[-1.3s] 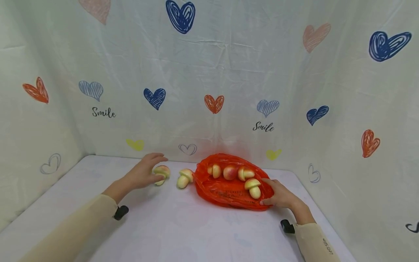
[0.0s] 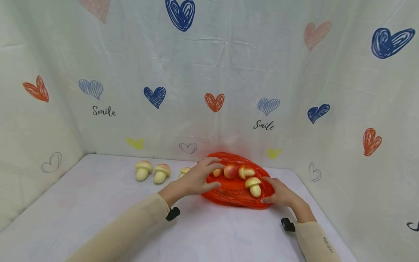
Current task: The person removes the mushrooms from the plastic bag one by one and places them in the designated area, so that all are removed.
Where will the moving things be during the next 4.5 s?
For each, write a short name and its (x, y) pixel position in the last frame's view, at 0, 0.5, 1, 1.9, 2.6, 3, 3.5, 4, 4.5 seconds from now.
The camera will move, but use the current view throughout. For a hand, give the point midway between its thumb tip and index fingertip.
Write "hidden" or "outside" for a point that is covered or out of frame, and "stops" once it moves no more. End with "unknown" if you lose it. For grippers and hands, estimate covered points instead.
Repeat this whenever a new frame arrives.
left hand: (221, 178) (242, 184) (251, 185) (261, 190) (261, 194) (261, 194) (258, 192) (257, 191) (253, 188)

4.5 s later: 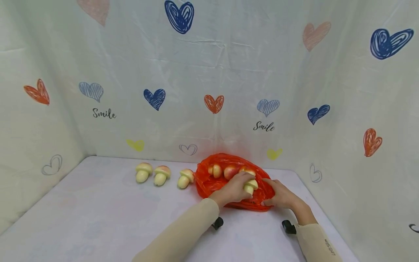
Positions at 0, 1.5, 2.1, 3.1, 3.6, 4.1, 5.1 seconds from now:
cream mushroom with pink cap: (250, 186) (212, 192) (177, 185) (133, 172) (125, 171) stops
left hand: (253, 189) (214, 194) (177, 187) (132, 172) (123, 171) stops

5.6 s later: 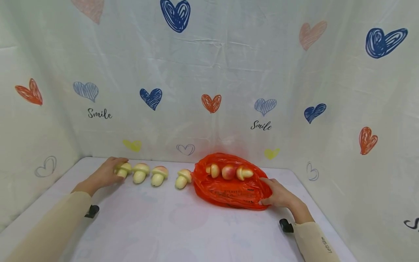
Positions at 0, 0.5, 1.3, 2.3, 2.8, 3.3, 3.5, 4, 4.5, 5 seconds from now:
left hand: (122, 171) (121, 171) (122, 175) (174, 185) (200, 186) (219, 181) (223, 178) (223, 176) (220, 176) (219, 177)

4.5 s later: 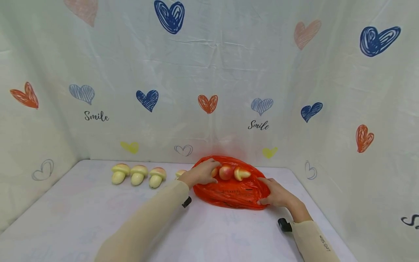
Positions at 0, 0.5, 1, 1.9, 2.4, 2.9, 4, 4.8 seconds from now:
cream mushroom with pink cap: (214, 172) (214, 172) (214, 172) (216, 173) (215, 175) (216, 176) (220, 180) (222, 182)

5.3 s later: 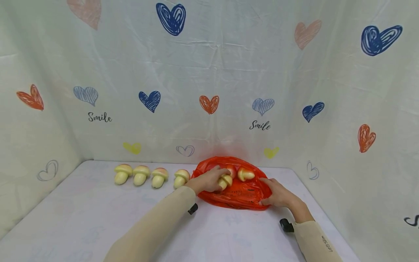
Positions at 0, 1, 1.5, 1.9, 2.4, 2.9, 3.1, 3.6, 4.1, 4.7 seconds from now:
cream mushroom with pink cap: (225, 182) (227, 183) (216, 188) (203, 189) (182, 187) (169, 185) (166, 186) (165, 189) stops
left hand: (225, 183) (228, 183) (217, 189) (202, 191) (179, 189) (167, 186) (165, 187) (163, 189) stops

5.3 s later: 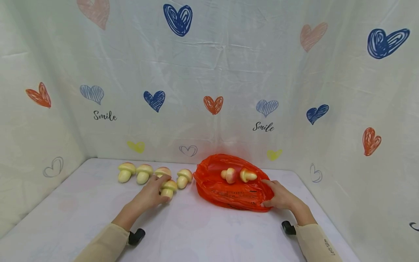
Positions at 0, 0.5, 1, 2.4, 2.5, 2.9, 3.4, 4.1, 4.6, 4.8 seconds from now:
left hand: (166, 190) (165, 189) (173, 188) (223, 191) (226, 190) (231, 182) stops

